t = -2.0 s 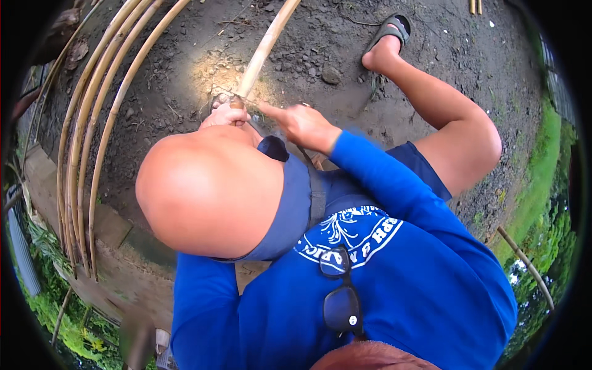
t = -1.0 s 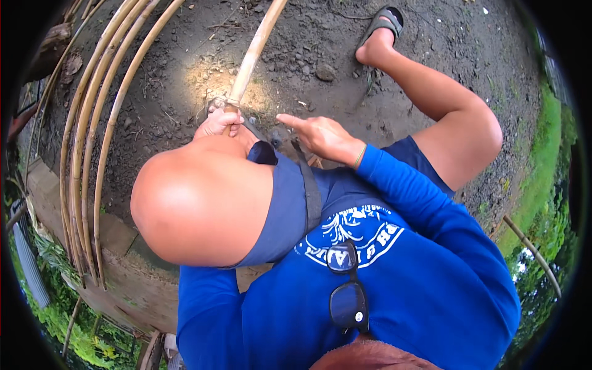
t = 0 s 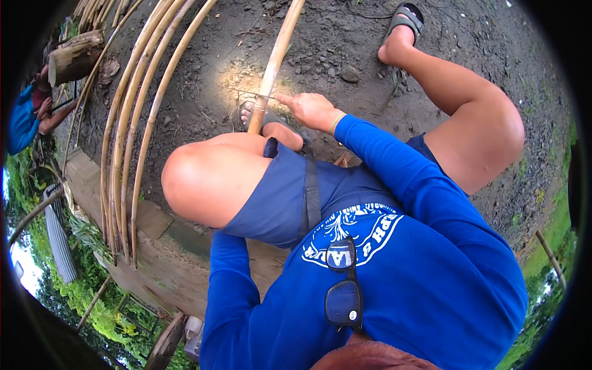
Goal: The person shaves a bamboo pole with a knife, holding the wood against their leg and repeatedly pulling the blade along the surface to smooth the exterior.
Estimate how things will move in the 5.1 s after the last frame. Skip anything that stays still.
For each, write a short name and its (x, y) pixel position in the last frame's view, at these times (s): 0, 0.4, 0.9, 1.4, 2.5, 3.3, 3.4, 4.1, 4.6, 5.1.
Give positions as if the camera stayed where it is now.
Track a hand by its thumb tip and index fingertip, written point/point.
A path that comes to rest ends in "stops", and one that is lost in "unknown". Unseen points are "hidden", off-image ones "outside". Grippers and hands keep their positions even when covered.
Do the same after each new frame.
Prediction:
thin-bladed knife with dark handle: (263, 96) (254, 87) (240, 83) (246, 89) (241, 36) (271, 85) (275, 101) (283, 113) (284, 105) (266, 99)
pale bamboo pole: (269, 78) (273, 70) (259, 85) (269, 74) (261, 77) (267, 84) (267, 84) (269, 82) (275, 75) (272, 73)
left hand: (268, 129)/(263, 128) (268, 129)/(262, 127) (264, 137)/(259, 134) (266, 133)/(261, 129) (269, 118)/(265, 109) (271, 115)/(266, 116) (270, 116)/(265, 118) (270, 120)/(266, 123) (273, 120)/(269, 121) (271, 114)/(266, 118)
right hand: (294, 108)/(277, 95) (283, 97)/(271, 88) (254, 94)/(258, 85) (263, 95)/(259, 84) (267, 47)/(271, 39) (296, 100)/(293, 87) (304, 116)/(296, 101) (319, 131)/(306, 118) (314, 123)/(301, 109) (303, 115)/(290, 104)

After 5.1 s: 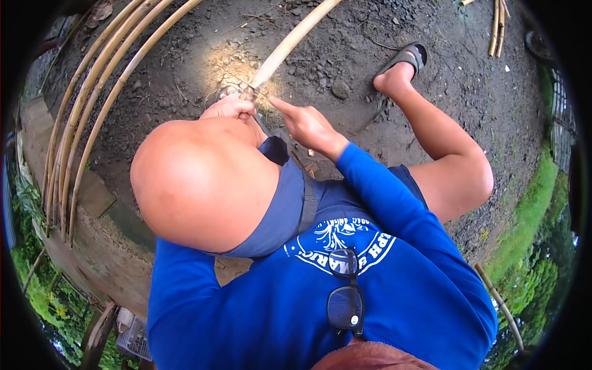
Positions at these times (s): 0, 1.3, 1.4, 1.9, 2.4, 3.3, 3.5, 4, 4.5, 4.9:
thin-bladed knife with dark handle: (257, 92) (253, 93) (245, 89) (261, 102) (266, 101) (246, 91) (240, 86) (261, 102) (244, 93) (267, 106)
left hand: (254, 109)/(247, 112) (250, 120)/(247, 117) (250, 120)/(246, 117) (248, 122)/(244, 120) (249, 119)/(246, 116) (253, 120)/(250, 113) (251, 118)/(246, 110) (250, 122)/(249, 114) (250, 124)/(252, 118) (249, 128)/(250, 125)
right hand: (291, 119)/(279, 104) (289, 120)/(275, 105) (281, 115)/(267, 101) (294, 125)/(280, 110) (302, 126)/(287, 111) (275, 112)/(262, 97) (271, 111)/(259, 93) (295, 129)/(281, 110) (274, 117)/(263, 103) (306, 135)/(291, 116)

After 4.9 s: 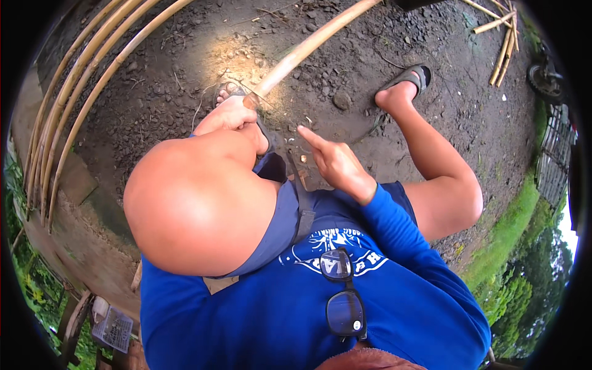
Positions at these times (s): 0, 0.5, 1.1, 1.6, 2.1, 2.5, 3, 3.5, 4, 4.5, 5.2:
thin-bladed knife with dark handle: (274, 108) (264, 95) (265, 101) (256, 91) (261, 92) (224, 74) (396, 94) (365, 62) (355, 64) (356, 61) (351, 73)
pale bamboo pole: (277, 75) (280, 70) (275, 69) (278, 68) (277, 70) (252, 48) (266, 64) (238, 53) (231, 50) (242, 57) (241, 52)
left hand: (250, 127)/(251, 124) (254, 119)/(251, 120) (249, 121)/(248, 122) (249, 121)/(249, 124) (256, 118)/(254, 116) (228, 91)/(215, 86) (248, 93)/(236, 87) (206, 83)/(201, 76) (205, 79)/(198, 74) (218, 88)/(212, 78) (217, 82)/(208, 77)
right hand: (310, 144)/(296, 122) (296, 125)/(285, 108) (299, 126)/(286, 108) (284, 121)/(272, 104) (284, 118)/(276, 97) (240, 97)/(241, 77) (401, 129)/(403, 106) (383, 119)/(386, 92) (375, 119)/(379, 91) (370, 117)/(374, 88) (369, 134)/(372, 100)

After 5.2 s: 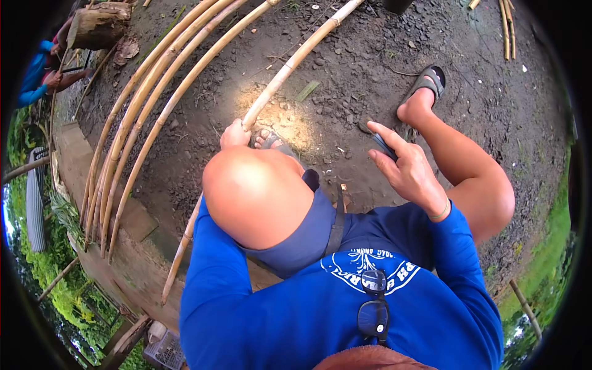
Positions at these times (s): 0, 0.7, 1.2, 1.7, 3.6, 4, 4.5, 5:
thin-bladed knife with dark handle: (344, 106) (353, 82) (362, 82) (376, 74) (480, 89) (500, 70) (487, 53) (474, 60)
pale bamboo pole: (263, 100) (270, 109) (257, 100) (239, 85) (399, 37) (318, 32) (336, 2) outside
left hand: (248, 131)/(240, 128) (266, 157)/(263, 148) (238, 132)/(232, 128) (225, 122)/(219, 115) unknown
right hand: (374, 157)/(371, 125) (386, 151)/(386, 118) (389, 147)/(389, 115) (402, 150)/(404, 112) (469, 146)/(481, 113) (502, 141)/(514, 111) (495, 142)/(508, 109) (482, 141)/(497, 108)

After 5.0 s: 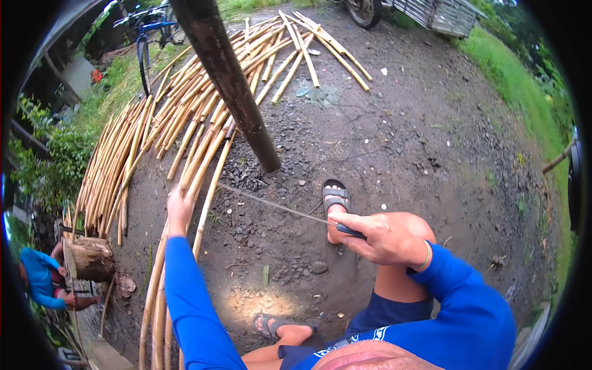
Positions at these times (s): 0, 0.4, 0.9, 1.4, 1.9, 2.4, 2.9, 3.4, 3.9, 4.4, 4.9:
thin-bladed knife with dark handle: (289, 210) (288, 237) (314, 218) (319, 213) (324, 220) (294, 235) (267, 285) (258, 316) (251, 332) (256, 323) (253, 327)
long tan bamboo pole: (192, 259) (184, 280) (179, 314) (192, 308) (219, 336) (209, 332) outside (232, 339) (239, 309) (236, 318) (241, 323)
left hand: (181, 199)/(178, 194) (189, 343)/(183, 341) (188, 327)/(172, 320) (196, 350)/(189, 347) outside outside (239, 334)/(236, 336) (247, 330)/(240, 325) (239, 332)/(242, 336) (237, 328)/(237, 329) (244, 322)/(248, 326)
right hand: (344, 243)/(330, 214) (343, 258)/(329, 235) (348, 240)/(332, 215) (345, 234)/(332, 211) (344, 237)/(329, 216) (339, 250)/(323, 230) (305, 295)/(293, 282) (274, 320)/(265, 313) (272, 335)/(264, 330) (273, 328)/(268, 321) (279, 328)/(266, 325)

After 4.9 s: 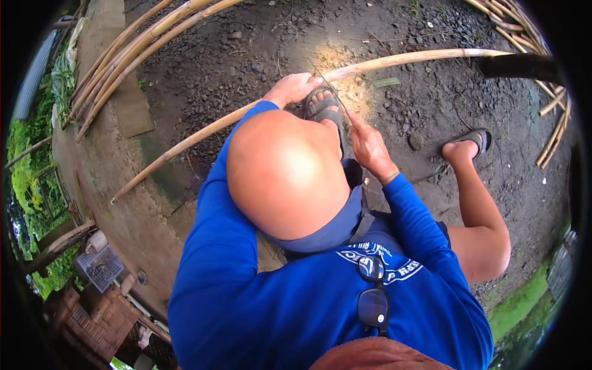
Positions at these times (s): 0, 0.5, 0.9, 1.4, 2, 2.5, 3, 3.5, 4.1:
thin-bladed knife with dark handle: (335, 94) (334, 96) (335, 92) (333, 99) (323, 78) (322, 82) (325, 86) (334, 98) (329, 84)
left hand: (321, 79)/(309, 84) (324, 89)/(311, 85) (317, 87)/(309, 87) (317, 82)/(306, 86) (315, 98)/(318, 95) (312, 101)/(319, 98) (317, 103)/(319, 99) (319, 101)/(312, 98) (323, 97)/(315, 96)
right hand: (351, 129)/(346, 109) (353, 128)/(348, 108) (344, 120)/(340, 101) (343, 126)/(340, 108) (333, 112)/(330, 92) (335, 115)/(332, 96) (340, 113)/(335, 92) (355, 134)/(353, 114) (341, 123)/(339, 102)

